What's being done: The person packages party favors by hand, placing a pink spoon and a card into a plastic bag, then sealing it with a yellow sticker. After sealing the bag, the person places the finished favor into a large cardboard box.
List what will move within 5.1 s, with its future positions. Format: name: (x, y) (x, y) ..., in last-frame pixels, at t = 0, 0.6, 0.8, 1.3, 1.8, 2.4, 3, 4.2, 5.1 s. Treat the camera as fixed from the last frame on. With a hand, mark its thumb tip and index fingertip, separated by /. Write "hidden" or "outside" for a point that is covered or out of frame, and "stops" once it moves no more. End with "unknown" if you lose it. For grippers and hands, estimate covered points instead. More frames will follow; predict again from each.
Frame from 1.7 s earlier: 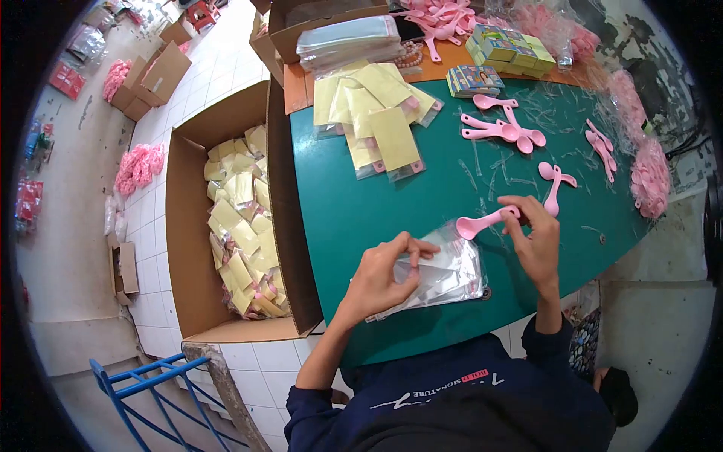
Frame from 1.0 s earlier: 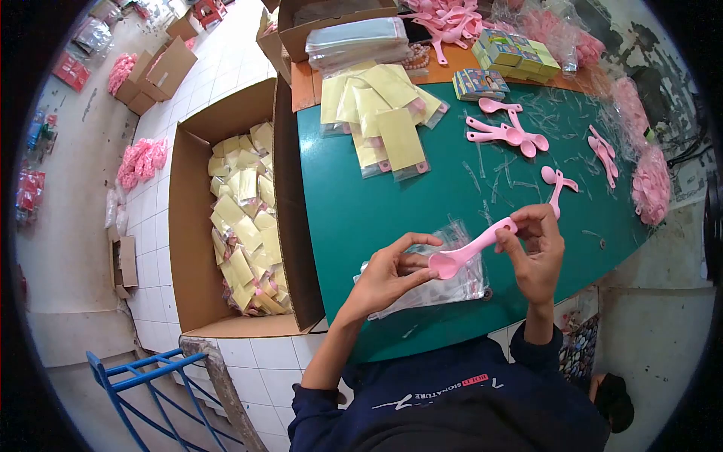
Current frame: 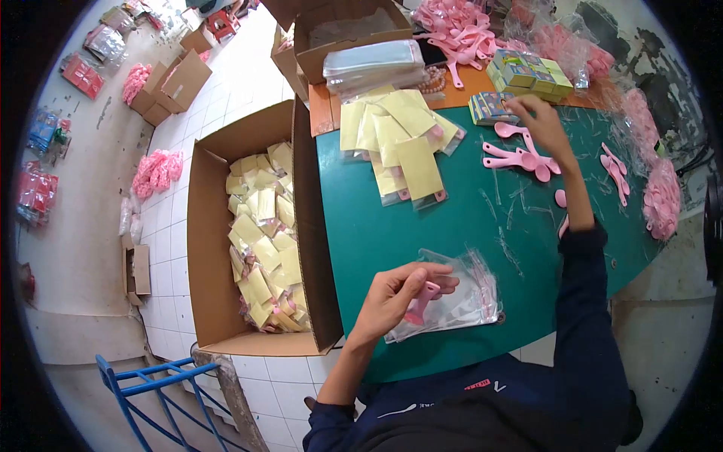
pink plastic spoon: (420, 304) (419, 303) (421, 305) (418, 301) (425, 316) (442, 335) (463, 316) (453, 309) (450, 315)
clear plastic bag: (424, 294) (426, 291) (427, 292) (422, 295) (433, 307) (447, 325) (466, 310) (437, 286) (433, 292)
picture card with yellow back: (496, 105) (506, 101) (516, 107) (482, 255) (466, 294) (449, 323) (466, 307) (436, 278) (431, 284)
left hand: (425, 270)/(449, 268) (426, 269)/(445, 266) (426, 268)/(447, 267) (431, 265)/(447, 267) (442, 290)/(447, 277) (415, 335)/(407, 280) (419, 317)/(397, 277) (427, 322)/(421, 293) (418, 338)/(418, 321)
right hand: (515, 109)/(508, 114) (522, 101)/(525, 100) (529, 100)/(531, 95) (502, 243)/(503, 228) (479, 288)/(493, 271) (479, 319)/(490, 310) (489, 308)/(493, 301) (496, 356)/(495, 347) (462, 326)/(462, 318)

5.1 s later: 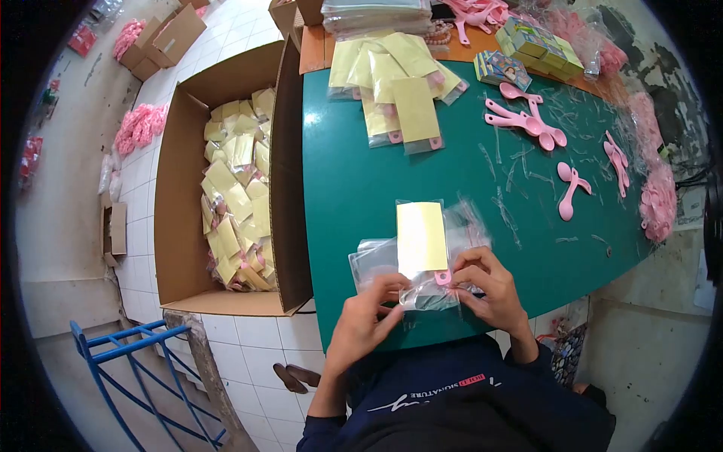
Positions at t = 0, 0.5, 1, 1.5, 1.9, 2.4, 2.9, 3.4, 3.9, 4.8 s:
pink plastic spoon: (442, 276) (443, 290) (442, 292) (458, 208) (466, 139) stops
clear plastic bag: (423, 246) (422, 257) (419, 259) (405, 71) (453, 125) stops
picture card with yellow back: (421, 236) (422, 251) (419, 254) (406, 67) (453, 121) stops
pink plastic spoon: (568, 195) (568, 195) (568, 195) (568, 195) (568, 195) (594, 195) (444, 133) (477, 102) (512, 99) (478, 262)
clear plastic bag: hidden hidden hidden (440, 249) (446, 246) (441, 246) (432, 255) (430, 243) (425, 245) (418, 268)
sealed yellow favor packet: (416, 112) (416, 112) (416, 112) (416, 112) (416, 112) (416, 112) (420, 112) (436, 93) (416, 115) (416, 115)
sealed yellow favor packet: (408, 55) (408, 55) (408, 55) (408, 55) (408, 55) (408, 55) (408, 55) (382, 65) stops
left hand: (400, 302)/(402, 281) (414, 302)/(409, 297) (413, 300)/(406, 274) (428, 182)/(418, 144) (443, 239)/(445, 215) (444, 248)/(439, 237) (431, 269)/(432, 256) (417, 251)/(420, 246) (403, 248)/(405, 252) (422, 285)/(409, 271)
right hand: (453, 293)/(454, 282) (454, 286)/(455, 284) (453, 284)/(452, 256) (561, 224)/(561, 201) (580, 210)/(583, 206) (599, 182)/(605, 170) (440, 103)/(440, 107) (470, 74)/(466, 83) (516, 72)/(507, 73) (524, 247)/(518, 231)

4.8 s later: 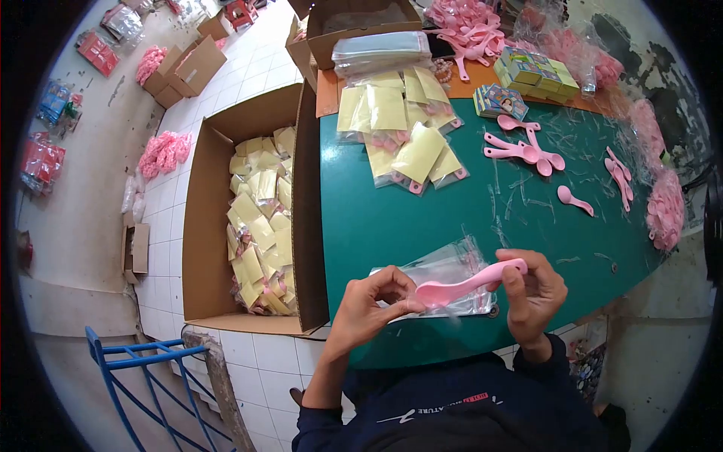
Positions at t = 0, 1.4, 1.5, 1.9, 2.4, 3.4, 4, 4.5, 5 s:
pink plastic spoon: (469, 284) (406, 279) (406, 280) (403, 288) (431, 305) (438, 303) (425, 258) (450, 293) (435, 293)
clear plastic bag: (416, 289) (414, 264) (413, 265) (411, 276) (433, 293) (441, 293) (438, 263) (429, 263) (423, 271)
picture card with yellow back: (504, 99) (504, 99) (508, 100) (497, 167) (462, 289) (438, 290) (433, 257) (427, 254) (423, 261)
left hand: (421, 305)/(409, 293) (408, 248)/(429, 252) (408, 248)/(429, 253) (412, 254)/(430, 259) (445, 284)/(457, 262) (427, 307)/(422, 250) (410, 287)/(383, 243) (419, 309)/(382, 266) (408, 331)/(395, 295)
right hand: (504, 267)/(499, 254) (520, 108)/(534, 102) (519, 107)/(533, 101) (523, 161)/(518, 138) (476, 290)/(481, 274) (470, 287)/(474, 275) (468, 286)/(468, 272) (446, 275)/(450, 237) (430, 344)/(428, 332)

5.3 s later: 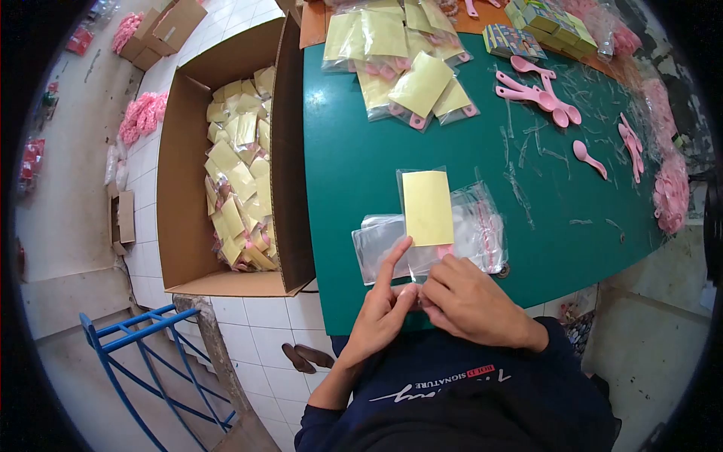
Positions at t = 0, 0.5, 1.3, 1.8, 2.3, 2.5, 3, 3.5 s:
pink plastic spoon: (444, 249) (444, 254) (448, 258) (457, 261) (457, 273) (459, 272) (451, 272) (445, 274)
clear plastic bag: (428, 218) (427, 224) (431, 226) (443, 230) (439, 242) (441, 241) (426, 242) (421, 241)
picture card with yellow back: (427, 208) (426, 211) (430, 214) (440, 218) (436, 231) (438, 230) (423, 236) (420, 236)
left hand: (414, 288)/(401, 243) (416, 287)/(421, 263) (417, 304)/(436, 289) (423, 288)/(416, 258) (423, 291)/(420, 279) (427, 296)/(422, 285) (416, 298)/(412, 289) (415, 291)/(407, 287)
right hand: (429, 312)/(430, 298) (480, 330)/(479, 315) (464, 284)/(463, 267) (463, 283)/(468, 271) (466, 292)/(471, 280) (467, 290)/(471, 278) (466, 285)/(467, 275) (456, 268)/(462, 266)

